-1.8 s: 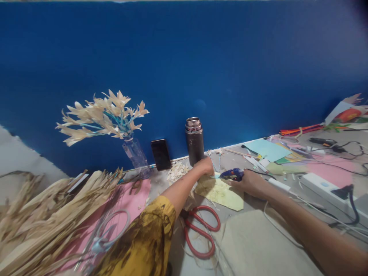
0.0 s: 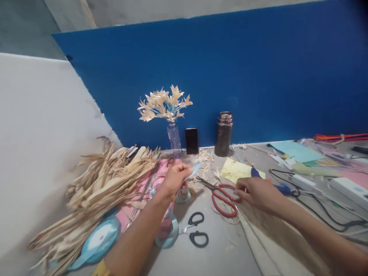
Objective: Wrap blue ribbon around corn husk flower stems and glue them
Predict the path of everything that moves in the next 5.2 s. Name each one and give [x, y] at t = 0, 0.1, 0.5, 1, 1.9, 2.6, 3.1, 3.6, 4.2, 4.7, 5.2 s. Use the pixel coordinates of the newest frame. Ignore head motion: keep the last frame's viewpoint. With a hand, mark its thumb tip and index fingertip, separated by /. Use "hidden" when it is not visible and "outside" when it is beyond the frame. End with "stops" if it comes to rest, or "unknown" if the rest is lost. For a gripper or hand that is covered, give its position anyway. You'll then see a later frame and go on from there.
light blue ribbon strip: [193, 172] [191, 173] [190, 182] [191, 186] [195, 184] [195, 190] [198, 185] stops
corn husk flower on wire stem: [217, 176] [217, 176] [217, 176] [209, 174] [190, 164] [189, 164] [190, 164] [189, 165] stops
left hand: [195, 169]/[189, 172] [194, 170]/[188, 175] [194, 173]/[190, 178] [196, 175]/[191, 179] [196, 178]/[192, 178] [195, 178]/[191, 179] [198, 181]/[192, 179] [197, 176]/[193, 180] [197, 178]/[194, 178] [197, 177]/[193, 179] [199, 178]/[195, 181]
right hand: [240, 189]/[243, 196] [234, 192]/[238, 201] [230, 199]/[238, 209] [229, 190]/[232, 198] [197, 192]/[203, 200] [198, 203]/[205, 212] [198, 200]/[206, 208] [198, 200]/[204, 209] [198, 200]/[204, 209] [197, 200]/[204, 209] [202, 196]/[206, 205]

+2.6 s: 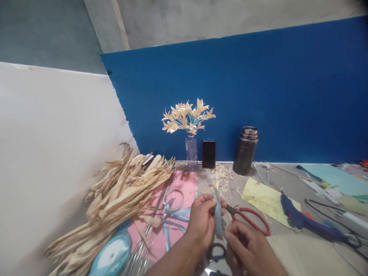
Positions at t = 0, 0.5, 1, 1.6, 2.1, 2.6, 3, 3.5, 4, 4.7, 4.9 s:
light blue ribbon strip: [219, 215] [221, 209] [222, 211] [223, 210] [223, 210] [222, 212] [223, 226] [222, 218] [219, 206] [223, 214] [219, 214]
corn husk flower on wire stem: [216, 185] [217, 185] [216, 186] [215, 186] [214, 187] [217, 189] [223, 190] [220, 189] [218, 184] [224, 187] [220, 185]
left hand: [219, 201]/[213, 200] [222, 205]/[215, 201] [222, 199]/[216, 202] [221, 201]/[217, 200] [221, 200]/[215, 200] [224, 202]/[219, 203] [227, 205]/[222, 208] [224, 200]/[219, 203] [222, 201]/[218, 202] [226, 207]/[222, 209] [223, 202]/[220, 205]
right hand: [222, 233]/[231, 247] [222, 228]/[231, 241] [221, 229]/[229, 241] [221, 228]/[228, 242] [221, 228]/[229, 241] [226, 224]/[231, 236] [229, 198]/[228, 202] [221, 219]/[233, 228] [219, 223]/[222, 229] [227, 203]/[234, 216] [233, 199]/[239, 211]

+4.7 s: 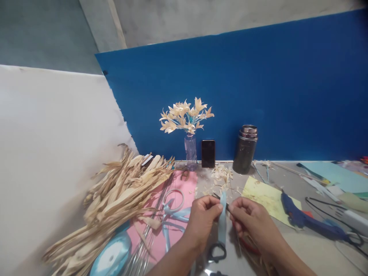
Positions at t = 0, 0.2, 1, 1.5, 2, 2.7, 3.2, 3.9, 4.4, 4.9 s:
light blue ribbon strip: [223, 215] [219, 215] [220, 215] [218, 208] [224, 217] [224, 221] [226, 221] [230, 206] [232, 209] [230, 222]
corn husk flower on wire stem: [223, 186] [219, 185] [218, 186] [218, 187] [227, 191] [229, 194] [232, 196] [233, 197] [238, 198] [240, 200]
left hand: [226, 207]/[222, 209] [223, 202]/[219, 205] [220, 204]/[219, 201] [224, 204]/[217, 202] [232, 210]/[226, 208] [232, 214]/[227, 212] [233, 216]/[227, 212] [226, 214]/[236, 214] [234, 221]/[239, 221] [232, 213]/[233, 217]
right hand: [226, 203]/[234, 216] [233, 199]/[239, 211] [219, 215]/[226, 224] [218, 217]/[225, 227] [231, 197]/[228, 202] [233, 201]/[236, 210] [235, 204]/[236, 211] [233, 203]/[232, 211] [233, 202]/[244, 215] [235, 201]/[240, 215]

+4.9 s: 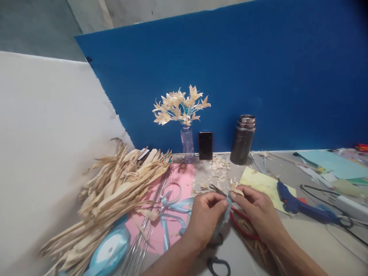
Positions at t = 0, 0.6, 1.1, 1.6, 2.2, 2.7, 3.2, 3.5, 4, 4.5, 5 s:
light blue ribbon strip: [226, 212] [227, 199] [225, 197] [227, 207] [225, 201] [227, 197] [218, 204] [222, 207] [221, 226] [229, 200] [225, 195]
corn husk flower on wire stem: [237, 191] [234, 191] [233, 190] [236, 190] [238, 189] [236, 193] [228, 183] [231, 186] [239, 190] [236, 188] [232, 185]
left hand: [228, 203]/[230, 207] [218, 202]/[226, 214] [223, 202]/[225, 211] [231, 198]/[228, 202] [230, 201]/[224, 203] [217, 201]/[223, 211] [225, 198]/[218, 199] [229, 203]/[224, 204] [233, 208]/[226, 207] [224, 203]/[228, 208] [219, 200]/[222, 205]
right hand: [231, 192]/[237, 205] [229, 193]/[233, 204] [225, 192]/[226, 199] [232, 190]/[235, 199] [232, 194]/[230, 196] [232, 198]/[239, 205] [242, 185]/[243, 202] [231, 197]/[227, 192] [236, 194]/[230, 192] [235, 194]/[230, 187] [257, 179]/[260, 195]

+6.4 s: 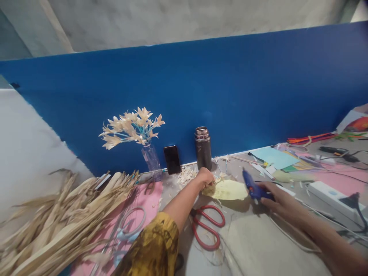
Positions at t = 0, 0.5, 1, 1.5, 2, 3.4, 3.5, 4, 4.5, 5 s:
blue hot glue gun: [256, 190] [255, 194] [243, 198] [243, 198] [242, 198] [244, 202] [242, 206] [247, 209] stops
light blue ribbon strip: hidden [214, 180] [211, 186] [211, 186] [212, 186] [212, 186] [215, 189] [227, 201] [225, 199] [229, 200]
corn husk flower on wire stem: [219, 179] [219, 174] [217, 178] [217, 178] [217, 178] [219, 178] [222, 179] [241, 193] [238, 190] [242, 192]
left hand: [217, 173]/[214, 174] [213, 184]/[210, 186] [210, 190]/[210, 191] [212, 190]/[209, 192] [214, 189]/[209, 191] [217, 190]/[208, 190] [219, 192]/[211, 192] [229, 208]/[222, 205] [230, 205]/[221, 202] [232, 203]/[224, 201]
right hand: [262, 196]/[255, 187] [257, 204]/[248, 203] [247, 209]/[245, 214] [245, 209]/[240, 211] [244, 210]/[239, 210] [248, 208]/[245, 204] [248, 207]/[241, 196] [245, 184]/[243, 186] [250, 187]/[251, 192] [245, 192]/[245, 196]

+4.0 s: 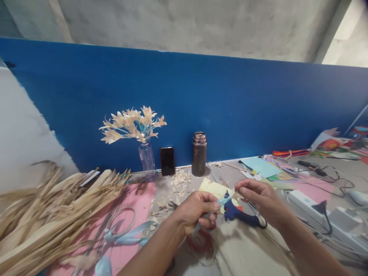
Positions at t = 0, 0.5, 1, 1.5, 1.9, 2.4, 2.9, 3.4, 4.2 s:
light blue ribbon strip: [221, 202] [221, 200] [223, 201] [227, 195] [228, 197] [232, 198] [236, 196] [237, 202] [225, 210]
corn husk flower on wire stem: [235, 195] [233, 192] [235, 194] [251, 180] [255, 180] [258, 180] [263, 180] [253, 187] [241, 197]
left hand: [225, 208]/[217, 206] [225, 205]/[216, 203] [227, 203]/[218, 203] [222, 202]/[212, 208] [221, 204]/[215, 213] [222, 208]/[214, 207] [220, 210]/[213, 209] [217, 197]/[219, 204] [223, 213]/[219, 217]
right hand: [239, 187]/[236, 190] [243, 190]/[243, 195] [238, 194]/[238, 198] [254, 185]/[253, 191] [259, 184]/[259, 191] [263, 184]/[263, 191] [267, 185]/[268, 190] [256, 193]/[257, 196] [246, 194]/[244, 195]

